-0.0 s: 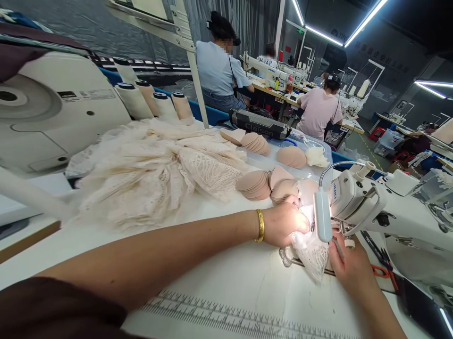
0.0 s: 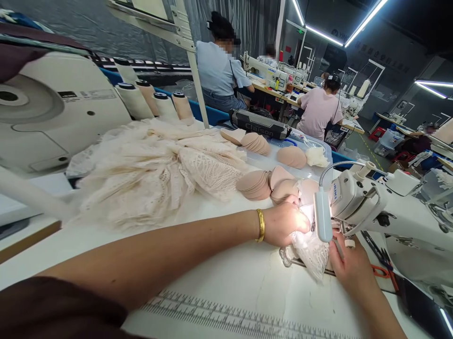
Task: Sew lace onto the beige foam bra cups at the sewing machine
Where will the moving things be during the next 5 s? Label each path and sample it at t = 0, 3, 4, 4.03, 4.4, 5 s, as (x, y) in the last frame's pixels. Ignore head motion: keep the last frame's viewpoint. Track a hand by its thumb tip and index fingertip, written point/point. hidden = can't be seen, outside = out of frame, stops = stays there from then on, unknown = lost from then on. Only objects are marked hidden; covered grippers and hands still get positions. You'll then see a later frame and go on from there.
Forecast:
lace-covered beige bra cup: (310, 243) (294, 240) (297, 217) (297, 217) (297, 215) outside
left hand: (293, 234)/(292, 238) (311, 249)/(301, 256) (296, 240)/(307, 244) (296, 240)/(307, 244) (299, 240)/(300, 240) outside
right hand: (332, 242)/(325, 233) (316, 271)/(299, 267) (320, 251)/(307, 242) (320, 251)/(307, 241) (321, 251)/(308, 241) outside

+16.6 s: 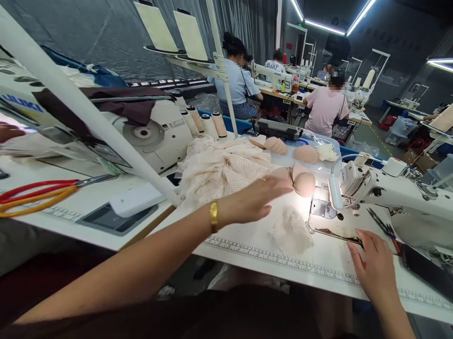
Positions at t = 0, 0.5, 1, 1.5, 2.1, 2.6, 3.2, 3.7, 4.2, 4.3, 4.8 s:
sheer cream lace piece: (292, 232) (300, 238) (308, 243) (304, 244) (305, 237) (307, 247) (302, 239) (301, 241) (316, 220) (315, 211) (315, 222)
beige foam bra cup: hidden hidden hidden hidden (281, 177) (305, 232) (306, 237) (306, 240) (314, 212) (313, 205) (313, 221)
orange thread snips: (358, 243) (372, 255) stops
left hand: (268, 203)/(292, 190) (309, 207)/(301, 221) (313, 220)/(306, 226) (312, 226)/(293, 226) (289, 172)/(283, 173) (305, 219)/(304, 219) (317, 235)/(311, 228) (311, 232)/(307, 226) (301, 204)/(301, 206) (295, 199)/(298, 199) (308, 224)/(301, 220)
right hand: (352, 245)/(354, 234) (318, 228)/(312, 223) (329, 226)/(323, 223) (326, 226)/(323, 234) (321, 219)/(320, 229) (322, 225)/(318, 229) (324, 227)/(320, 229) (325, 229)/(320, 229) (334, 228)/(327, 223) (328, 223)/(317, 218) (326, 225)/(315, 226)

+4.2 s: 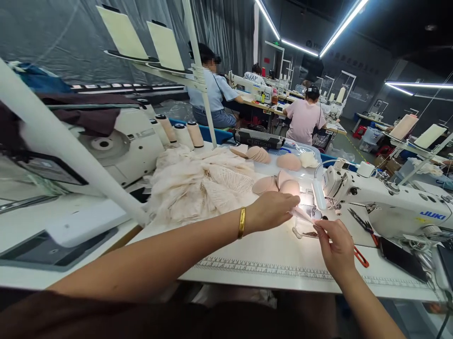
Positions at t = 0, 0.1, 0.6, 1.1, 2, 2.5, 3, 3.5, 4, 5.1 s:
sheer cream lace piece: (303, 223) (302, 215) (302, 228) (306, 226) (304, 218) (305, 215) (305, 213) (305, 208) (285, 240) (298, 249)
beige foam bra cup: (300, 217) (299, 209) (300, 226) (304, 225) (302, 218) (302, 212) (302, 210) (303, 205) (299, 232) (297, 252)
left hand: (288, 210)/(288, 212) (282, 206)/(285, 205) (296, 230)/(289, 227) (302, 234)/(294, 230) (304, 230)/(301, 228) (308, 224)/(304, 225) (309, 220)/(308, 222) (301, 213)/(304, 214) (307, 295)/(310, 286) (298, 227)/(298, 232)
right hand: (320, 228)/(313, 224) (314, 225)/(304, 221) (312, 228)/(302, 231) (318, 229)/(306, 227) (318, 232)/(308, 233) (316, 225)/(310, 225) (318, 224)/(311, 223) (319, 222)/(313, 224) (308, 235)/(312, 221) (306, 253)/(315, 235)

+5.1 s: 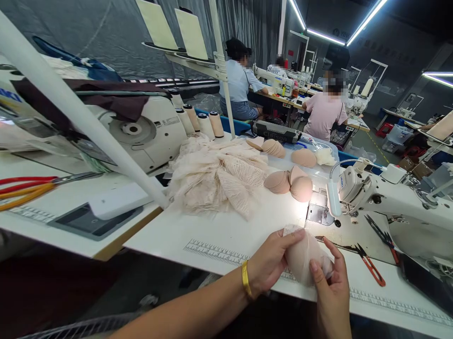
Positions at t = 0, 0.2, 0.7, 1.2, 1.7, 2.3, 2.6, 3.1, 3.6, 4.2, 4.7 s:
sheer cream lace piece: (306, 254) (307, 254) (310, 255) (309, 249) (313, 262) (317, 252) (318, 253) (319, 244) (320, 241) (320, 232) (324, 224)
beige foam bra cup: (304, 257) (306, 257) (309, 258) (309, 252) (318, 234) (319, 228) (319, 229) (319, 224) (318, 220) (318, 217) (318, 212)
left hand: (308, 232)/(307, 236) (306, 226)/(307, 236) (312, 235)/(314, 237) (314, 232)/(319, 235) (303, 247)/(303, 249) (308, 240)/(305, 240) (310, 240)/(309, 242) (311, 232)/(304, 231) (311, 227)/(304, 228) (309, 220)/(304, 228) (320, 220)/(317, 228)
right hand: (314, 260)/(325, 240) (317, 257)/(328, 240) (320, 258)/(330, 240) (311, 274)/(331, 238) (333, 226)/(324, 231) (337, 231)/(325, 230) (337, 230)/(326, 229) (339, 230)/(333, 238) (330, 241)/(320, 245) (332, 238)/(324, 243) (340, 229)/(331, 226)

